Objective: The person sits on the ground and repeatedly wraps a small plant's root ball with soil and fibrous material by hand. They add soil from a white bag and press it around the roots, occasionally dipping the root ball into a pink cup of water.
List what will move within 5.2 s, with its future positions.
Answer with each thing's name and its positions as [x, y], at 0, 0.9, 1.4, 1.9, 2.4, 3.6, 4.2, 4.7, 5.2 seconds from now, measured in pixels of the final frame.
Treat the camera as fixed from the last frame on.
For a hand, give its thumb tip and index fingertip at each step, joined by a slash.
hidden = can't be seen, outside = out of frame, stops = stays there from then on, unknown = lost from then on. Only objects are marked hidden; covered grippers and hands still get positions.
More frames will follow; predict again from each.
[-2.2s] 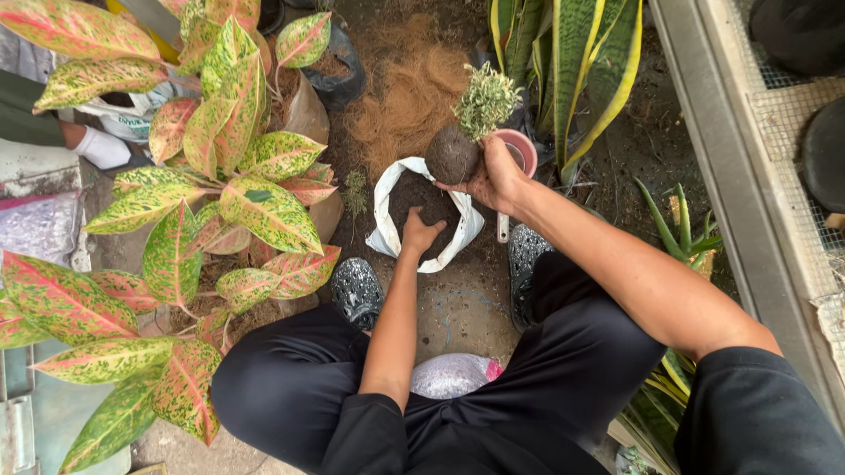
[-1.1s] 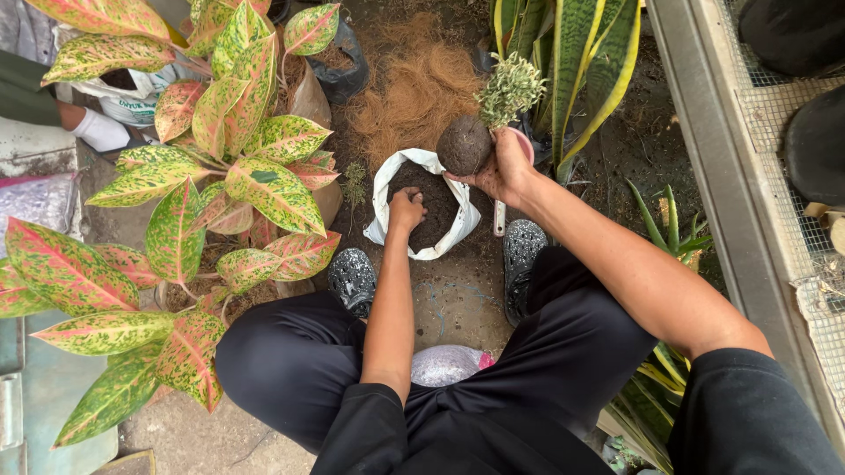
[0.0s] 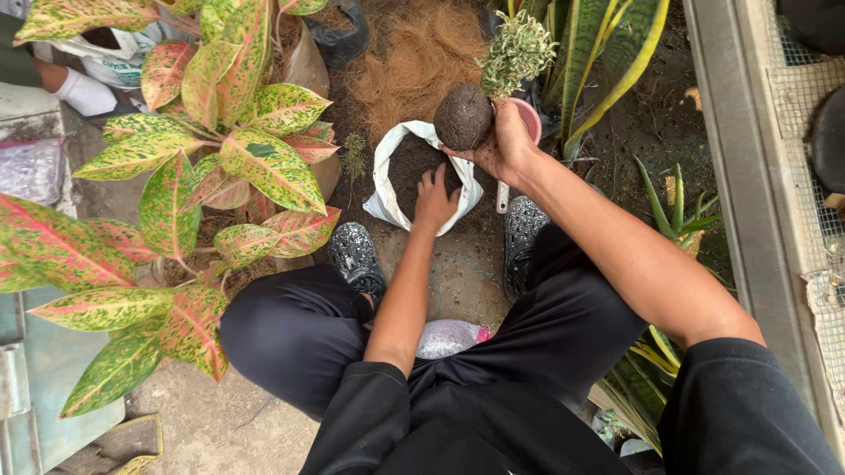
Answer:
small variegated plant with soil root ball: [466, 115] [461, 137] [458, 146] [454, 146] [454, 153] [449, 161] [445, 165] [444, 162] [437, 154]
left hand: [458, 192]/[440, 163] [464, 198]/[430, 175] [433, 178]/[419, 175] [424, 162]/[435, 157] [409, 174]/[416, 167] [386, 137]/[410, 131] [423, 143]/[437, 145] [419, 135]/[435, 135] [455, 147]/[435, 125]
right hand: [491, 99]/[454, 103] [484, 108]/[449, 112] [481, 118]/[448, 122] [484, 118]/[449, 120] [477, 124]/[439, 132] [470, 131]/[438, 140] [462, 143]/[433, 152] [459, 141]/[433, 147] [459, 146]/[436, 146]

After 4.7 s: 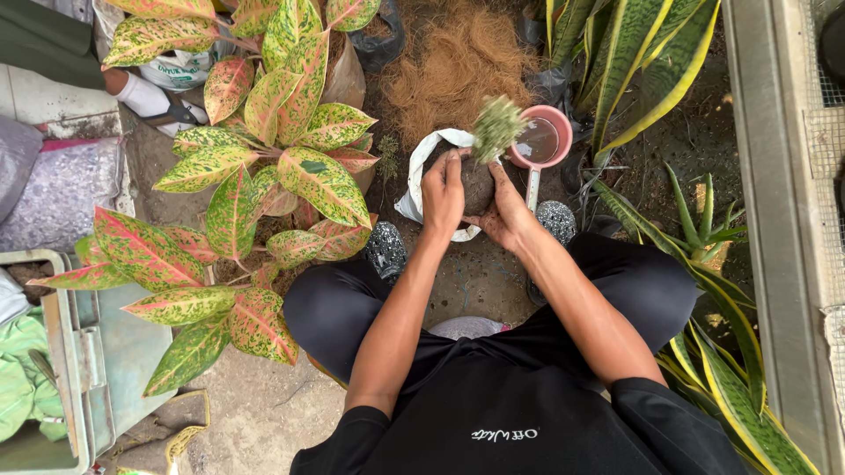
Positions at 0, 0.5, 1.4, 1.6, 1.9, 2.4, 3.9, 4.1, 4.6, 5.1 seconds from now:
small variegated plant with soil root ball: [477, 182] [472, 178] [454, 186] [451, 185] [458, 187] [473, 176] stops
left hand: [454, 157]/[469, 154] [493, 180]/[473, 152] [453, 162]/[467, 157] [446, 155]/[464, 158] [457, 159]/[466, 157] [464, 143]/[483, 150] [433, 112]/[470, 121] [445, 115]/[472, 118] [473, 125]/[493, 144] [465, 129]/[485, 142]
right hand: [493, 161]/[466, 164] [493, 167]/[470, 165] [468, 169]/[470, 138] [461, 157]/[454, 146] [472, 160]/[463, 155] [500, 147]/[469, 147] [496, 141]/[465, 140] [495, 144]/[466, 139] [514, 132]/[514, 105] [494, 136]/[479, 119]

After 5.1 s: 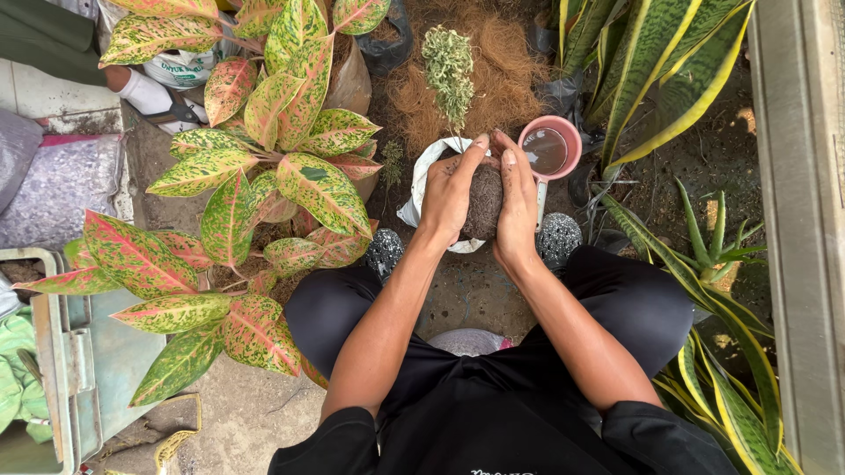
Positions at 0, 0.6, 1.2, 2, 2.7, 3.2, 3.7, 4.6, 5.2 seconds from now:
left hand: [480, 145]/[500, 158] [480, 139]/[500, 164] [458, 134]/[448, 113] [445, 162]/[446, 92] [487, 177]/[474, 101] [401, 151]/[433, 86] [433, 129]/[480, 126] [490, 162]/[503, 161] [486, 156]/[501, 150]
right hand: [511, 155]/[495, 135] [509, 159]/[485, 142] [504, 158]/[470, 154] [518, 148]/[483, 149] [512, 163]/[489, 160] [517, 156]/[481, 158] [512, 159]/[496, 134] [536, 148]/[505, 129] [521, 153]/[491, 133]

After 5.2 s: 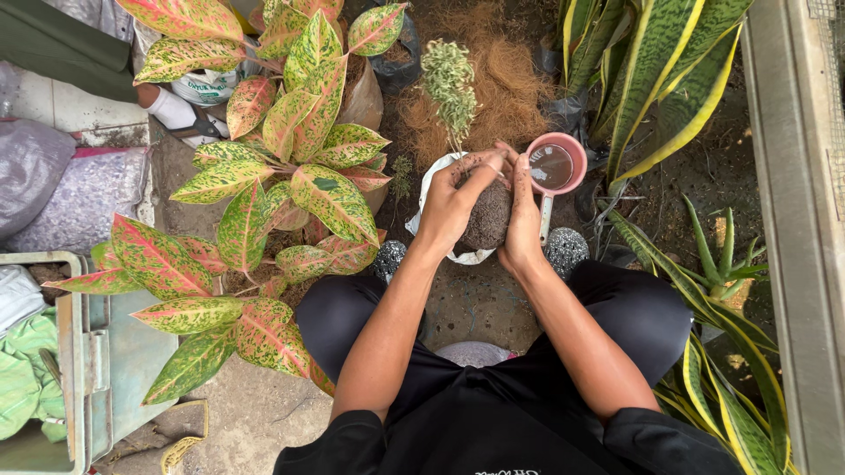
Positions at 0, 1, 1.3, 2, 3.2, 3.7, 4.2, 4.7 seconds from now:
small variegated plant with soil root ball: [487, 208] [487, 200] [493, 188] [495, 200] [492, 203] [491, 202] [490, 200] [483, 206]
left hand: [492, 166]/[507, 162] [454, 144]/[453, 120] [492, 155]/[482, 137] [485, 160]/[509, 157] [494, 172]/[477, 131] [496, 166]/[459, 120] [458, 152]/[479, 122] [452, 143]/[490, 137]
right hand: [526, 164]/[497, 146] [510, 164]/[482, 167] [517, 171]/[495, 162] [522, 171]/[493, 171] [525, 172]/[503, 151] [518, 170]/[493, 169] [523, 168]/[490, 165] [521, 169]/[496, 144]

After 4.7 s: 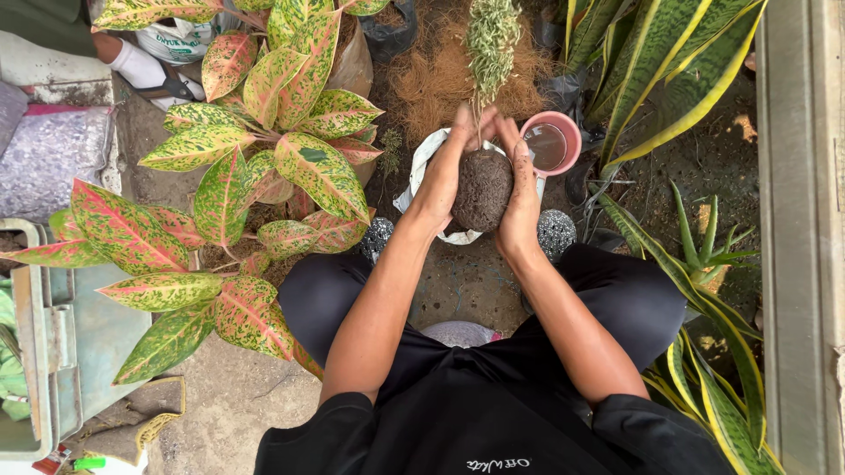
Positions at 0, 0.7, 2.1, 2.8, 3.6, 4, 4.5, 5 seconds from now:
small variegated plant with soil root ball: [483, 186] [486, 193] [499, 179] [507, 176] [513, 178] [512, 177] [510, 172] [512, 170]
left hand: [455, 118]/[493, 114] [488, 152]/[502, 158] [526, 188]/[523, 154] [502, 217]/[529, 142] [500, 166]/[512, 116] [506, 170]/[504, 108] [525, 187]/[503, 107] [533, 184]/[519, 112]
right hand: [526, 148]/[500, 122] [533, 146]/[511, 125] [525, 148]/[505, 145] [540, 137]/[509, 130] [539, 137]/[514, 138] stops

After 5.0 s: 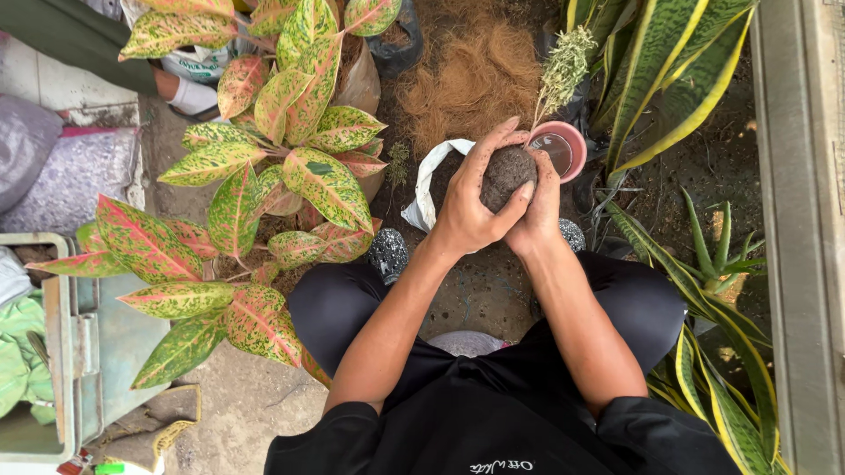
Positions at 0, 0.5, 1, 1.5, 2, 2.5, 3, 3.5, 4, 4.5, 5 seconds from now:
small variegated plant with soil root ball: [508, 177] [507, 180] [504, 183] [500, 183] [502, 188] [494, 173] [487, 178] [485, 186] [499, 191] [505, 191] [509, 191]
left hand: [527, 189]/[510, 121] [525, 196]/[517, 130] [510, 173]/[508, 128] [507, 172]/[507, 128] [505, 175]/[518, 157] [511, 165]/[494, 138] [501, 153]/[485, 145] [424, 115]/[442, 123] [469, 227]/[457, 199] [483, 231]/[452, 210] [471, 206]/[471, 209]
right hand: [533, 150]/[511, 148] [531, 154]/[510, 151] [531, 152]/[505, 147] [529, 152]/[506, 149] [539, 154]/[510, 152] [534, 147]/[499, 149] [524, 150]/[484, 149] [516, 151]/[480, 151] [528, 154]/[493, 153] [535, 157]/[503, 151] [539, 159]/[507, 153]

